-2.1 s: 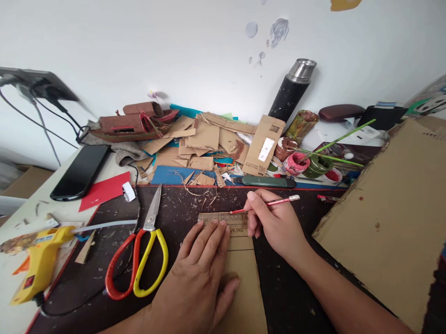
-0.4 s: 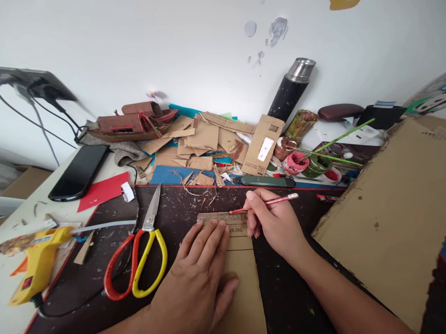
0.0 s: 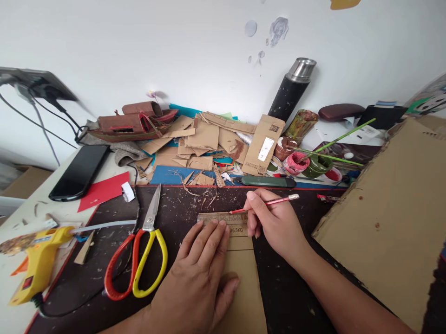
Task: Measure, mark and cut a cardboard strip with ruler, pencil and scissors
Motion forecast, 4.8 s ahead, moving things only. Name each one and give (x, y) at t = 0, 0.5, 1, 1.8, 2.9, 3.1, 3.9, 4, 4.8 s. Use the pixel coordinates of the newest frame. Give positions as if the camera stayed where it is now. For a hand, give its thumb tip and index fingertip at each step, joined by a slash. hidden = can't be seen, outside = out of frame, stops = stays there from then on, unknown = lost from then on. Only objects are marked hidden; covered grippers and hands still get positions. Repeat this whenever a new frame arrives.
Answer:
red pencil: (265, 204) (265, 204) (259, 208) stops
right hand: (245, 189)/(246, 210) (246, 189)/(246, 210) (240, 193)/(238, 214) (235, 194)/(236, 214) stops

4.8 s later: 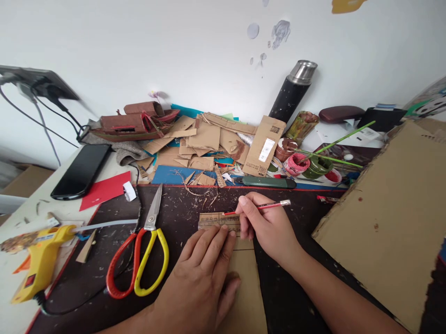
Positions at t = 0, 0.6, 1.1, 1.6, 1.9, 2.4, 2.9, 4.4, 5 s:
red pencil: (257, 208) (257, 208) (257, 208) (257, 208) (257, 208) (277, 202) (281, 202) (275, 204) (275, 204)
clear plastic ruler: (236, 225) (237, 226) (237, 226) (237, 226) (237, 226) (245, 232) (246, 239) (248, 259) (252, 276)
left hand: (238, 268)/(239, 235) (233, 267)/(239, 235) (239, 269)/(239, 235) (240, 271)/(239, 236) (239, 270)/(239, 235) (239, 274)/(241, 244) (239, 276)/(243, 251) (241, 295)/(251, 278) (242, 305)/(250, 295)
right hand: (237, 194)/(237, 215) (237, 195)/(238, 215) (237, 194)/(237, 214) (237, 195)/(237, 215) (237, 195)/(237, 215) (263, 185)/(256, 204) (265, 186)/(259, 204) (260, 189)/(255, 205) (259, 189)/(255, 206)

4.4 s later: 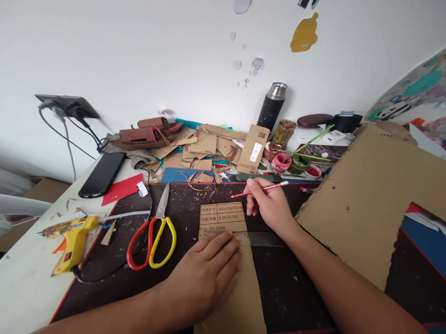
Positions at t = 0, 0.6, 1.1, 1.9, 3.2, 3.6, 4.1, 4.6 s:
red pencil: (260, 189) (260, 189) (260, 190) (258, 191) (243, 206) stops
clear plastic ruler: (242, 238) (245, 251) (245, 256) stops
left hand: (236, 267)/(244, 254) (237, 273)/(243, 266) (237, 277)/(243, 270) (237, 278)/(243, 271) (239, 280)/(244, 272) stops
right hand: (246, 177)/(246, 194) (246, 178)/(246, 194) (245, 178)/(245, 194) (243, 179)/(243, 196) (226, 198)/(232, 215) stops

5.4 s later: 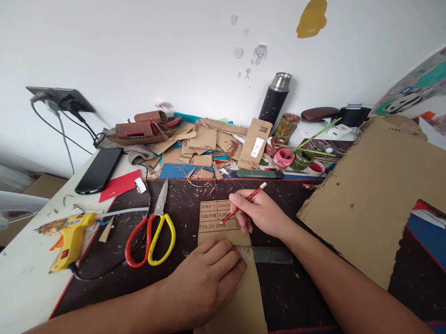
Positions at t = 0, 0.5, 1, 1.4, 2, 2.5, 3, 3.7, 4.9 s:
red pencil: (244, 203) (249, 194) (250, 193) (250, 194) (255, 190) (260, 188) (262, 188) (259, 187) (259, 203)
left hand: (239, 277)/(245, 268) (239, 279)/(245, 268) (239, 277)/(246, 266) (239, 277)/(246, 265) (238, 280)/(245, 269) (235, 273)/(245, 263) (247, 324)/(251, 317) outside/(259, 331) (213, 248)/(196, 224)
right hand: (227, 195)/(232, 212) (235, 183)/(236, 200) (237, 181)/(238, 199) (237, 181)/(238, 199) (241, 176)/(241, 194) (246, 173)/(244, 191) (246, 173)/(244, 191) (243, 176)/(242, 192) (236, 190)/(231, 195)

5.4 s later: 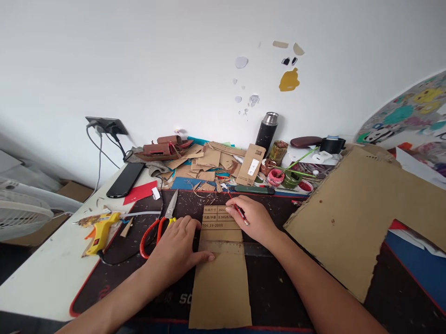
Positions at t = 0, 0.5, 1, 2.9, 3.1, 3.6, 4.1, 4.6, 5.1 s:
red pencil: (238, 210) (238, 209) (242, 205) (238, 200) stops
cardboard strip with printed table: (222, 260) (222, 260) (222, 260) (178, 202) (176, 213) (200, 200) (210, 168) (198, 172) (198, 174)
left hand: (212, 250)/(200, 232) (213, 248)/(201, 232) (210, 244)/(200, 232) (177, 180)/(179, 171) (183, 191)/(195, 188) (195, 196)/(206, 188) (206, 179)/(210, 183) (188, 175)/(192, 176) (187, 177)/(191, 177)
right hand: (228, 208)/(226, 208) (228, 207)/(226, 209) (246, 206)/(232, 200) (219, 214)/(222, 221) (229, 201)/(222, 207) (236, 191)/(235, 209) (240, 188)/(235, 208) (227, 199)/(224, 211) (223, 202)/(223, 215)

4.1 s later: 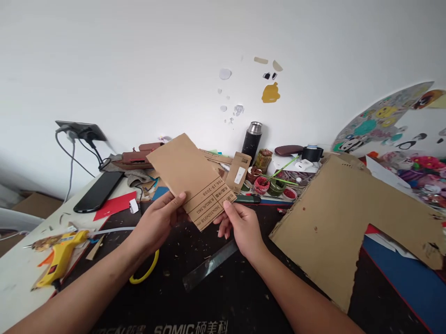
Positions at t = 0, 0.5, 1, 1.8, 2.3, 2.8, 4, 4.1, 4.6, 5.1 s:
cardboard strip with printed table: (191, 179) (180, 183) (180, 185) (127, 163) (132, 162) (136, 164) (179, 180) (183, 182) (152, 166) (150, 168)
scissors with red and yellow handles: (146, 266) (146, 266) (146, 266) (146, 266) (138, 247) (153, 239) (168, 231) (171, 233) (177, 214) (188, 213)
left hand: (188, 191)/(193, 194) (168, 186)/(173, 187) (167, 189)/(174, 188) (121, 169)/(116, 187) (122, 172)/(128, 178) (126, 169)/(129, 177) (167, 182)/(176, 182) (169, 184)/(178, 184) (142, 173)/(147, 174) (135, 172)/(142, 173)
right hand: (223, 199)/(219, 220) (210, 212)/(208, 223) (206, 214)/(207, 228) (195, 229)/(195, 240) (154, 242)/(165, 237) (171, 232)/(177, 234) (161, 232)/(171, 223) (158, 233)/(169, 222) (171, 221)/(182, 210) (194, 200)/(186, 205)

